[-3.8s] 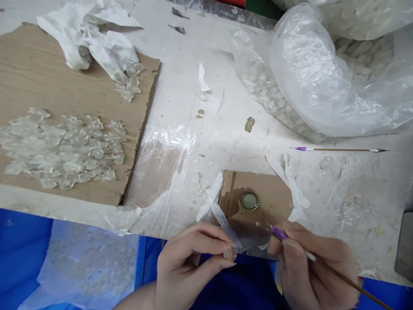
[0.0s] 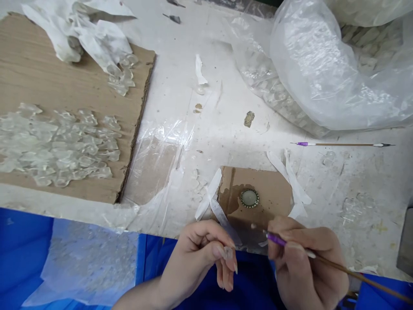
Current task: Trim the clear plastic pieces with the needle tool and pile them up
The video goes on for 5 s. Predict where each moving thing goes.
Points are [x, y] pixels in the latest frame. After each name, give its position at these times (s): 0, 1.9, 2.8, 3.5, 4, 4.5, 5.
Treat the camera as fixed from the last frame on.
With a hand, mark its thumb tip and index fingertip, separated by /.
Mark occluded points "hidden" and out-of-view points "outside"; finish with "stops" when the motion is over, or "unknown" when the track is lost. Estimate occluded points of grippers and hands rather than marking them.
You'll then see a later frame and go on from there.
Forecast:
wooden needle tool with purple and grey tips: hidden [368, 242] outside [309, 286] [289, 302] [278, 293] [276, 293]
clear plastic piece: [228, 254] [232, 264] [251, 276] [248, 300] [244, 301] [239, 304] [237, 302]
clear plastic piece: hidden hidden [297, 267] [258, 294] hidden hidden hidden
left hand: [224, 242]/[231, 245] [234, 269]/[232, 259] [260, 282]/[257, 277] outside/[261, 271] outside/[246, 289] outside/[249, 292] outside/[250, 286]

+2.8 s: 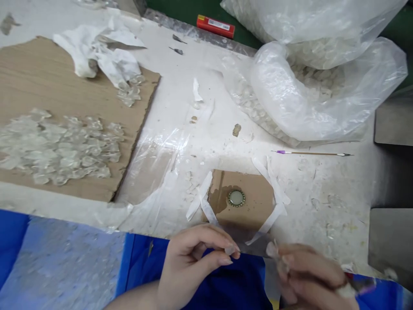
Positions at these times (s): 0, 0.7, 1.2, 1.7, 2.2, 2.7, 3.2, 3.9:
wooden needle tool with purple and grey tips: [345, 293] [281, 266] [262, 273] [253, 267] [252, 267] [260, 255] [271, 258] [268, 259]
clear plastic piece: [230, 250] [227, 265] [225, 276] [220, 277] [219, 276] [219, 272] [220, 269] [222, 276]
clear plastic piece: [273, 252] [239, 277] hidden hidden hidden hidden hidden hidden
left hand: [238, 254]/[235, 250] [244, 281]/[237, 241] outside/[228, 266] outside/[229, 266] [233, 301]/[230, 261] [234, 276]/[241, 256] [232, 275]/[235, 250] [242, 301]/[240, 264]
right hand: [270, 268]/[280, 274] [233, 289]/[248, 304] [232, 280]/[241, 295] [225, 281]/[237, 292] [225, 276]/[230, 289] [225, 274]/[253, 269] [243, 259]/[247, 264] [243, 261]/[243, 272]

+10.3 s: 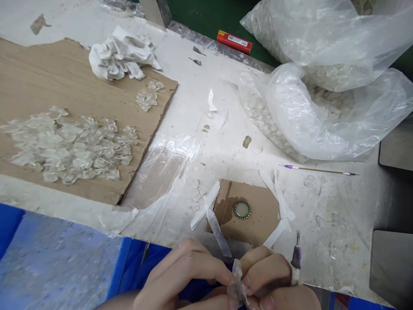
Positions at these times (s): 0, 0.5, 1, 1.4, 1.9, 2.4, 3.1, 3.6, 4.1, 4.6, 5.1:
wooden needle tool with purple and grey tips: [295, 277] [283, 273] [271, 271] [304, 271] [299, 279] [294, 281] [297, 256] [294, 245] [292, 255] [298, 261] [282, 275]
clear plastic piece: [237, 284] [210, 276] [216, 267] [226, 263] [227, 272] [225, 271] [225, 266] [227, 264] [227, 268] [228, 271] [227, 287]
right hand: [253, 305]/[255, 309] [260, 233]/[258, 229] [245, 225]/[243, 235] [285, 260]/[272, 260] [277, 276]/[261, 278] [267, 276]/[253, 275] [254, 221]/[252, 225] [282, 236]/[269, 253] [271, 248]/[261, 267] [266, 258]/[257, 270] unknown

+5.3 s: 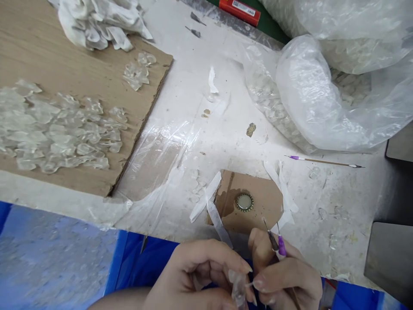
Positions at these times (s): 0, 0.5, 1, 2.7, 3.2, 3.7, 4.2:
wooden needle tool with purple and grey tips: [289, 282] [285, 279] [282, 280] [282, 286] [277, 288] [281, 287] [280, 284]
clear plastic piece: [237, 287] [242, 288] [244, 292] hidden hidden [246, 284] [244, 284]
left hand: outside/[250, 274] outside/[249, 277] outside/[269, 274] unknown
right hand: [262, 305]/[249, 298] [257, 305]/outside [251, 298]/[246, 300] [252, 305]/[252, 304] [243, 297]/[247, 304] [241, 289]/[244, 295] [254, 303]/[246, 298]

